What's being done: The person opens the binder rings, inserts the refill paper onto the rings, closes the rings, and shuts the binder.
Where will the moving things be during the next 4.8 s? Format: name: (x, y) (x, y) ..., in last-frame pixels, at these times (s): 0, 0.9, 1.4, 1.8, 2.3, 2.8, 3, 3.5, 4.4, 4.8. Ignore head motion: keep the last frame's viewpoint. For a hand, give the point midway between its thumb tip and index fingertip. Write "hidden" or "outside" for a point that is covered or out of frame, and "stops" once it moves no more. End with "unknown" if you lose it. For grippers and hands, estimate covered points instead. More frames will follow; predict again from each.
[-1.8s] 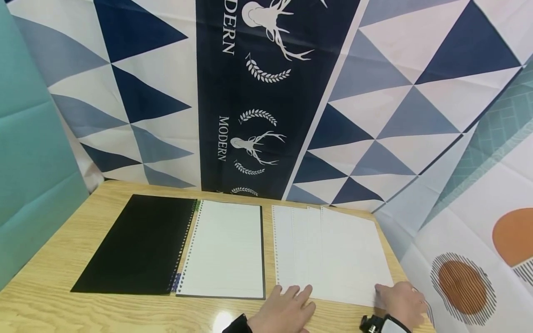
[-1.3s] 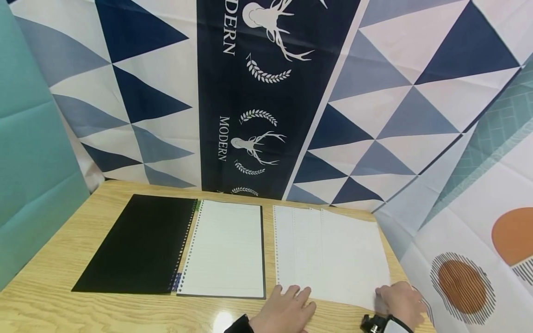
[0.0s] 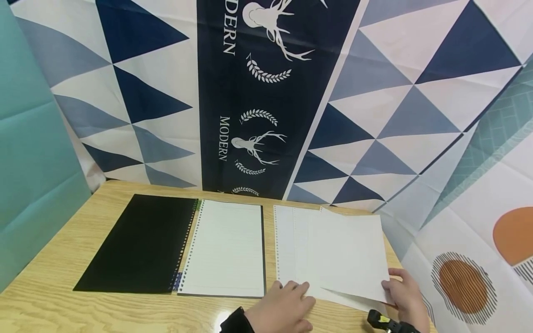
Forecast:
white hole-punched refill sheet: (353, 251) (335, 233) (315, 223) (291, 219) (258, 224) (239, 230) (233, 233) (230, 231) (230, 226) (229, 225)
left hand: (320, 317) (312, 258) (287, 246) (263, 241) (230, 245) (211, 249) (205, 252) (201, 249) (201, 245) (199, 245)
right hand: (396, 278) (385, 249) (358, 240) (333, 238) (298, 246) (279, 255) (275, 255) (270, 254) (269, 249) (266, 246)

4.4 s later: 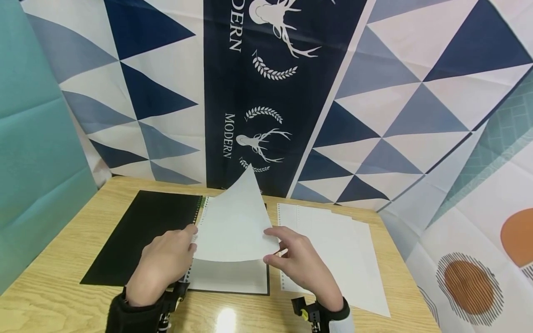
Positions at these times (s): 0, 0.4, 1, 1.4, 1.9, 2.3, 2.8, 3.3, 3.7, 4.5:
left hand: (205, 241) (203, 241) (203, 244) (202, 250) (200, 245) (199, 251) (196, 244) (199, 249) (196, 249) (200, 246)
right hand: (273, 246) (270, 243) (270, 244) (269, 244) (268, 244) (265, 246) (260, 250) (262, 252) (259, 253) (263, 247)

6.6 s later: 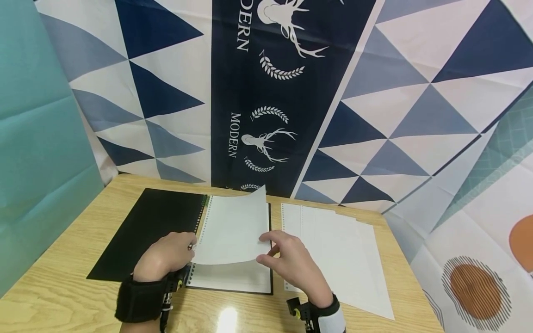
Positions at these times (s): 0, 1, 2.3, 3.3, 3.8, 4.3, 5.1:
white hole-punched refill sheet: (234, 228) (234, 233) (234, 239) stops
left hand: (203, 251) (199, 264) (196, 266) (198, 259) (207, 245) (207, 245) (251, 240)
right hand: (266, 250) (268, 264) (269, 273) (270, 278) (265, 281) (269, 277) (296, 247)

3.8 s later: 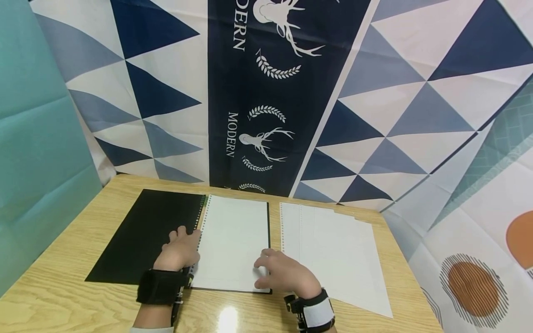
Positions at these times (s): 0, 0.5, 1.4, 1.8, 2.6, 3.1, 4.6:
white hole-punched refill sheet: (349, 258) (349, 258) (349, 258) (349, 258) (349, 258) (351, 257) (356, 241)
left hand: (205, 244) (206, 245) (249, 239) (291, 258) (312, 315) (310, 317) (304, 270)
right hand: (263, 280) (268, 275) (294, 246) (331, 241) (387, 284) (389, 285) (400, 266)

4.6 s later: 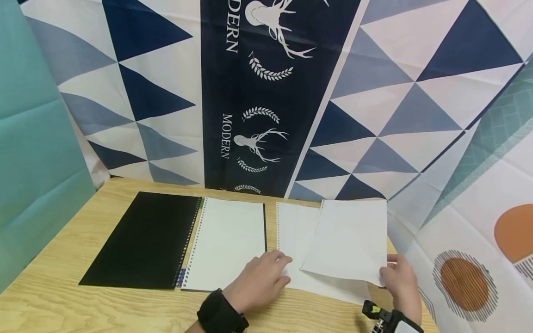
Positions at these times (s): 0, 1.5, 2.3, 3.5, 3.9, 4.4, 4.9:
white hole-punched refill sheet: (350, 240) (298, 226) (266, 218) (245, 222) (244, 223) (240, 229) (235, 235)
left hand: (299, 269) (269, 227) (238, 217) (216, 218) (214, 220) (211, 223) (209, 231)
right hand: (394, 263) (344, 231) (312, 230) (290, 242) (289, 244) (285, 247) (280, 250)

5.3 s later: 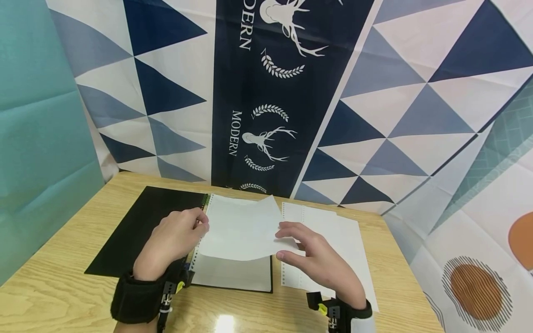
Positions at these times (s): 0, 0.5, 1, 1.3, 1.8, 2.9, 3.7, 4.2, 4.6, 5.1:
right hand: (283, 245) (277, 241) (276, 240) (276, 239) (274, 239) (270, 239) stops

